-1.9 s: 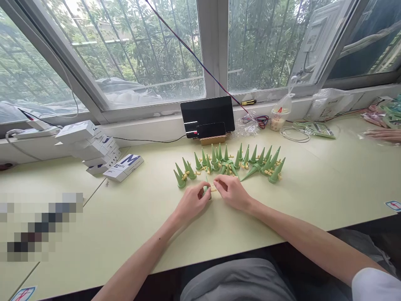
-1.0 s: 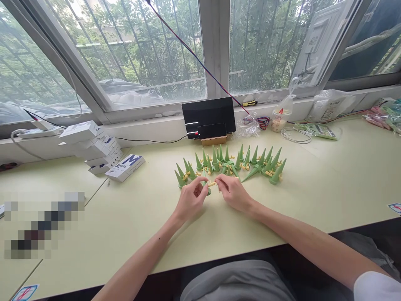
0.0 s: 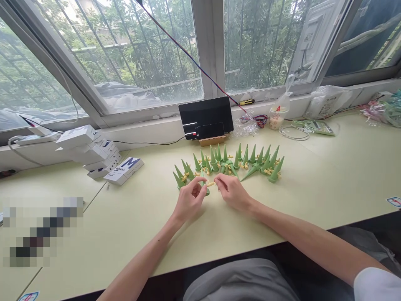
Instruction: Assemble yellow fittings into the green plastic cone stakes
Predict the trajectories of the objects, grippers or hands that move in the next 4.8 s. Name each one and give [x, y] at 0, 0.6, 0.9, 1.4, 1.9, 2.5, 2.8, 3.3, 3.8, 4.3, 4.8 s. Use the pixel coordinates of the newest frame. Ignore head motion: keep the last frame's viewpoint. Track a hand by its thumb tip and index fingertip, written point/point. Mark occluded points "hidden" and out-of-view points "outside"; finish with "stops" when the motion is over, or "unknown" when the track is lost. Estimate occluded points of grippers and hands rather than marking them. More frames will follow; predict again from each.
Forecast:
right hand: [217, 180]/[217, 188] [215, 184]/[215, 190] [214, 186]/[213, 191] stops

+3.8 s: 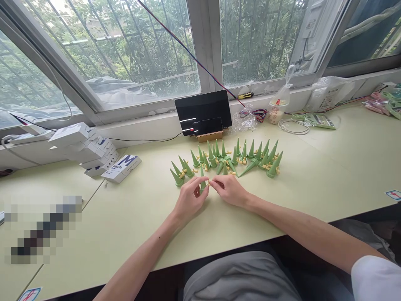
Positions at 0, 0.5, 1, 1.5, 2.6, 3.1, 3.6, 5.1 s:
right hand: [211, 182]/[216, 191] [211, 184]/[213, 189] [211, 185]/[209, 186] [211, 184]/[211, 188] [211, 184]/[211, 188] [211, 181]/[220, 191] stops

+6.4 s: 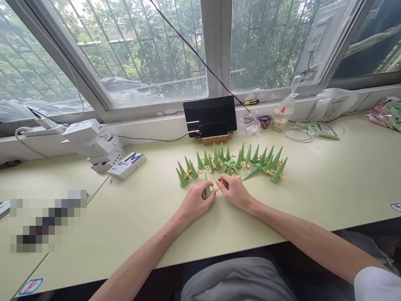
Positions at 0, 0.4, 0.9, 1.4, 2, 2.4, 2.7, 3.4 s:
green plastic cone stake: [207, 187] [208, 186] [209, 193] [209, 193] [208, 195] [212, 192] [213, 187] [207, 179]
yellow valve fitting: [214, 190] [217, 190] [216, 193] hidden hidden hidden hidden [214, 181]
left hand: [213, 191]/[214, 188] [215, 190]/[217, 192] [209, 182]/[209, 188] [208, 182]/[200, 195] [206, 181]/[199, 195] [206, 182]/[199, 196] [207, 182]/[199, 196] [211, 190]/[200, 203]
right hand: [217, 182]/[220, 188] [218, 183]/[219, 189] [218, 182]/[216, 184] [214, 190]/[210, 182] [207, 202]/[201, 188] [210, 199]/[206, 193] [211, 191]/[207, 186] [216, 185]/[213, 187]

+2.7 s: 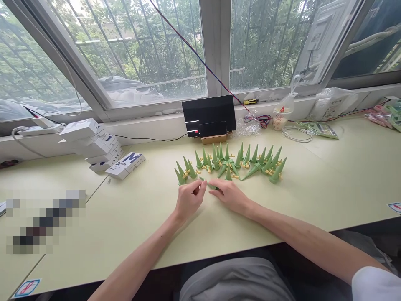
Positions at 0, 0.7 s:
green plastic cone stake: [212, 187] [206, 179]
left hand: [205, 182]/[198, 197] [210, 190]/[199, 203]

